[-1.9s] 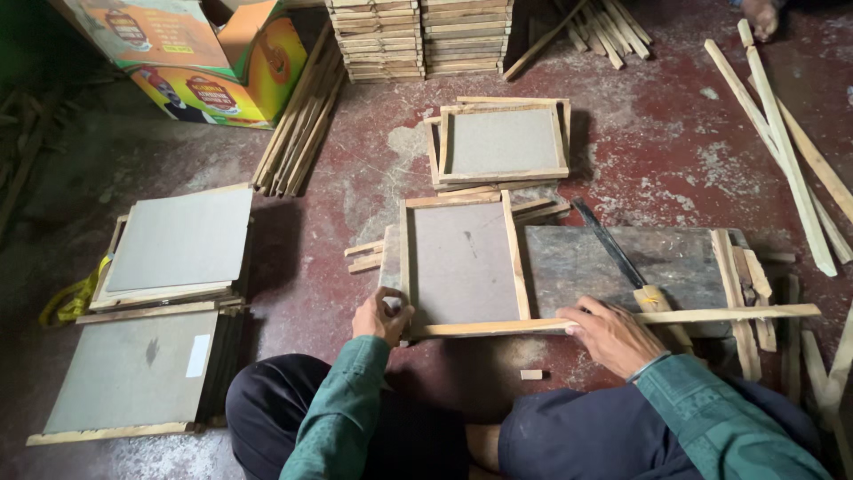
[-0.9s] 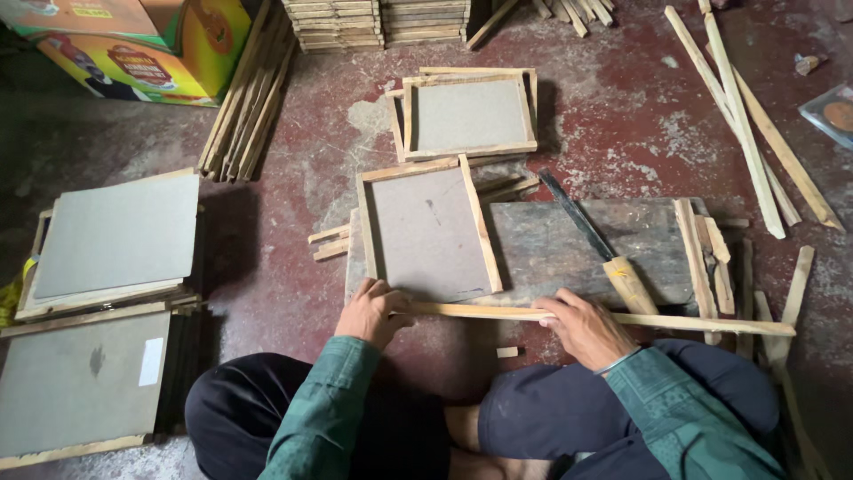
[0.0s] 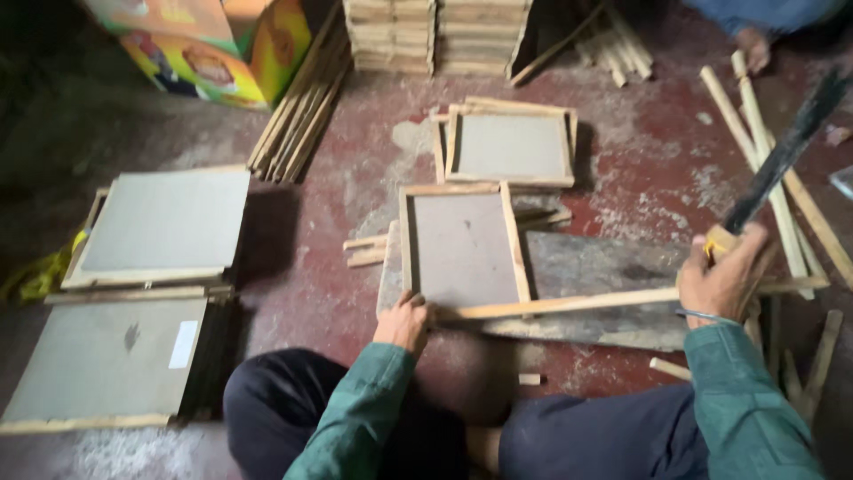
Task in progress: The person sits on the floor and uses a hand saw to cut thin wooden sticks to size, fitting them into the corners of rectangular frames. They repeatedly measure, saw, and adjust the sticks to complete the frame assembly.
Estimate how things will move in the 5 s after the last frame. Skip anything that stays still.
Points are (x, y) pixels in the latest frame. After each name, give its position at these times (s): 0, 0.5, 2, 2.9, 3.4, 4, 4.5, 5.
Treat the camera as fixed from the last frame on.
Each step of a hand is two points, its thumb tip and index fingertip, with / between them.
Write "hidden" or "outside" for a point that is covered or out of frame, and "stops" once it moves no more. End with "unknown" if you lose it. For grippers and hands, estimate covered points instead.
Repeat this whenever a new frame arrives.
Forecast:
long thin wooden stick: (624, 299) (606, 304) (600, 322) (602, 319) (602, 323) (609, 323) (613, 310) (619, 278)
hand saw with wooden handle: (762, 184) (553, 278) (524, 290) (512, 288) (515, 291) (628, 248) (704, 375) (751, 376)
left hand: (425, 323)/(429, 315) (427, 320)/(432, 312) (430, 322)/(435, 313) (412, 332)/(418, 310) (413, 332)/(418, 311) (437, 325)/(455, 310) (444, 321)/(459, 304) (450, 318)/(458, 313)
right hand: (698, 250)/(733, 238) (570, 321)/(581, 297) (543, 326)/(552, 304) (531, 327)/(542, 310) (532, 328)/(541, 310) (636, 285)/(638, 282) outside/(825, 479) (800, 420)/(796, 407)

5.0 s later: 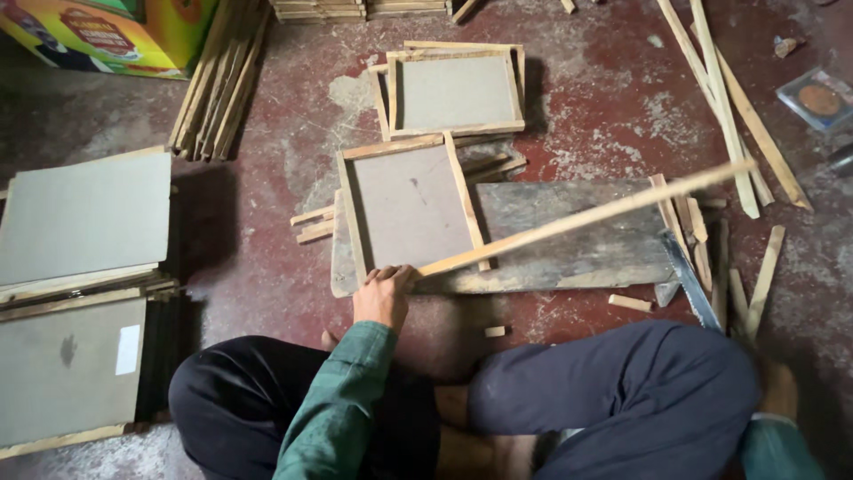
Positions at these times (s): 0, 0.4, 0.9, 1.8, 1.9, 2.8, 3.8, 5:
long thin wooden stick: (570, 223) (569, 252) (561, 281) (556, 270) (550, 269) (554, 267) (540, 264) (535, 269)
hand saw with wooden handle: (701, 300) (770, 296) (556, 230) (453, 255) (452, 257) (451, 256) (495, 251) (482, 257)
flat wooden offcut strip: (674, 233) (749, 212) stops
left hand: (405, 284)/(412, 278) (400, 288)/(410, 276) (397, 299)/(416, 278) (397, 300)/(408, 275) (375, 301)/(384, 264) (371, 297)/(375, 281) (449, 288)/(459, 270) (449, 290)/(457, 277)
right hand: (745, 334)/(742, 323) (757, 316)/(765, 307) (575, 266)/(594, 246) (482, 286)/(482, 267) (481, 284)/(484, 265) (483, 284)/(485, 266) (497, 276)/(498, 268) (488, 299)/(498, 281)

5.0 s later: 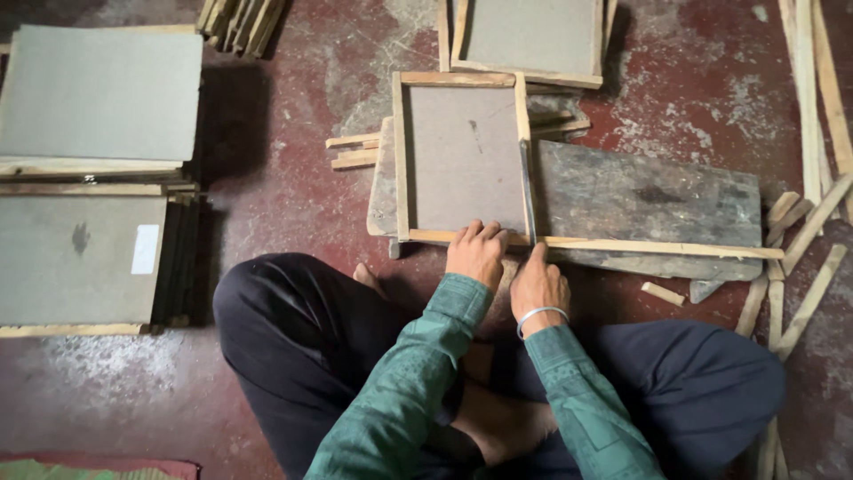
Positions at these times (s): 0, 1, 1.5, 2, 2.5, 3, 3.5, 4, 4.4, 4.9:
long thin wooden stick: (594, 245) (594, 247) (589, 255) (592, 250) (596, 245) (597, 244) (594, 248) (634, 252) (624, 200) (620, 194)
hand saw with wooden handle: (530, 220) (547, 265) (539, 278) (517, 247) (521, 229) (521, 253) (595, 305) (618, 305) (602, 295) (563, 225)
left hand: (493, 250)/(504, 237) (494, 249)/(504, 240) (478, 262)/(496, 247) (483, 251)/(503, 236) (489, 245)/(504, 236) (488, 250)/(512, 238) (483, 249)/(502, 238) (499, 245)/(513, 233) (502, 214)/(509, 193) (505, 212)/(508, 191)
right hand: (528, 266)/(541, 249) (541, 301)/(537, 291) (543, 297)/(537, 288) (514, 278)/(524, 265) (515, 275)/(530, 255) (515, 291)/(527, 273) (583, 345)/(591, 333) (575, 345)/(586, 321) (582, 333)/(600, 306) (560, 261)/(568, 243)

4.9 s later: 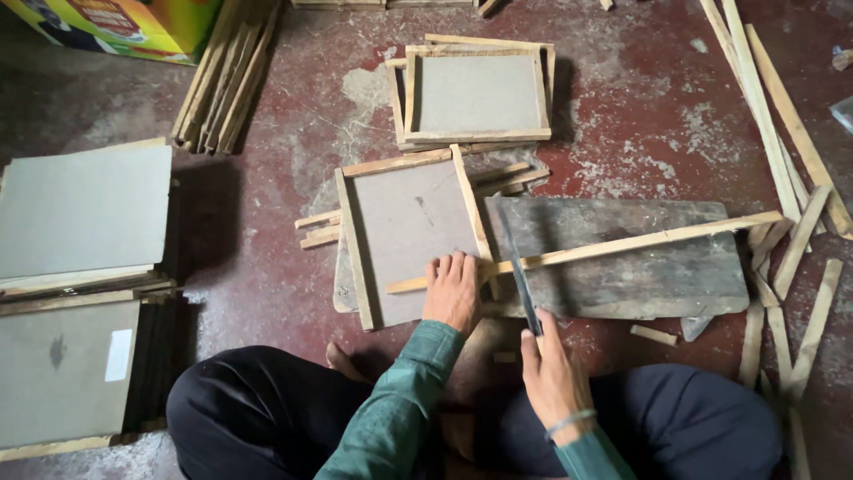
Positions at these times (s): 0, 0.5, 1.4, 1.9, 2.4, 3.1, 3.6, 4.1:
hand saw with wooden handle: (525, 293) (510, 269) (507, 254) (513, 283) (509, 248) (512, 272) (510, 304) (501, 260)
right hand: (526, 332)/(534, 311) (512, 306)/(520, 307) (512, 309)/(525, 293) (506, 323)/(523, 290) (508, 301)/(523, 279) (509, 319)/(525, 306) (508, 339)/(524, 322) (500, 319)/(515, 311)

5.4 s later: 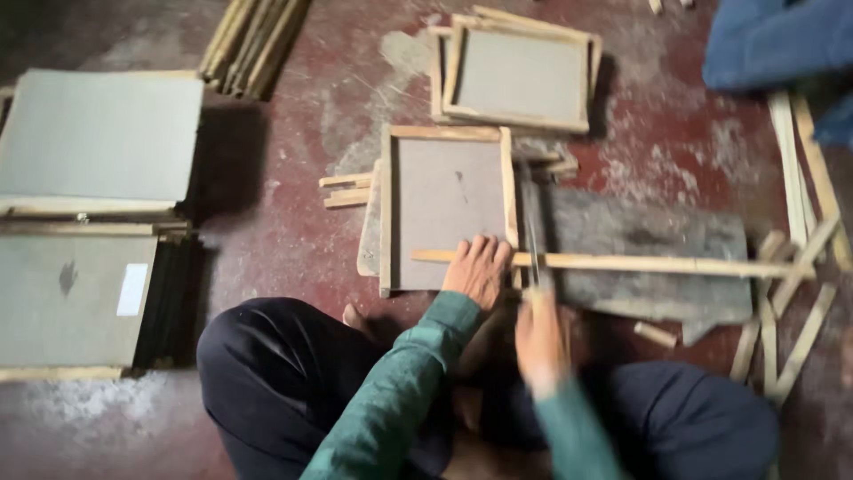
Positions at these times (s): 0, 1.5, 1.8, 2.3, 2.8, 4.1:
hand saw with wooden handle: (536, 253) (530, 261) (532, 243) (531, 254) (528, 272) (530, 235)
right hand: (525, 305)/(529, 293) (520, 303)/(530, 295) (519, 295)/(528, 289) (518, 323)/(525, 316) (516, 322)/(524, 311) (520, 296)/(526, 293)

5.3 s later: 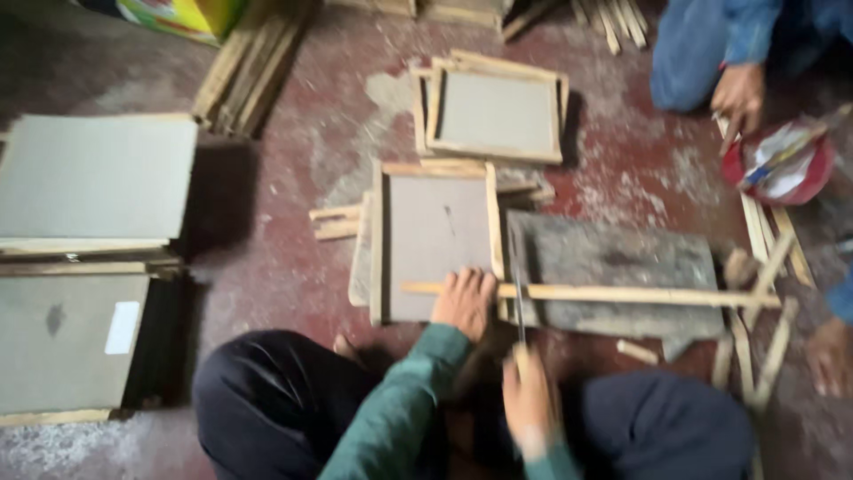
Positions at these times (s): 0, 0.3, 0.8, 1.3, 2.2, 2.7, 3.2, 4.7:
long thin wooden stick: (590, 293) (590, 287) (589, 292) (589, 285) (589, 295) (588, 313) (592, 296) (593, 303)
hand saw with wooden handle: (520, 307) (521, 275) (525, 312) (523, 266) (520, 272) (524, 349) (525, 290) (522, 282)
left hand: (486, 289)/(489, 269) (489, 294)/(489, 269) (488, 292)/(492, 269) (489, 296)/(488, 278) (490, 309)/(490, 290) (487, 304)/(489, 281) (490, 306)/(491, 284) (490, 312)/(489, 296)
right hand: (509, 351)/(515, 346) (511, 327)/(519, 327) (512, 344)/(519, 334) (513, 329)/(520, 327) (514, 340)/(523, 336) (508, 365)/(518, 347) (512, 336)/(521, 334) (513, 340)/(521, 343)

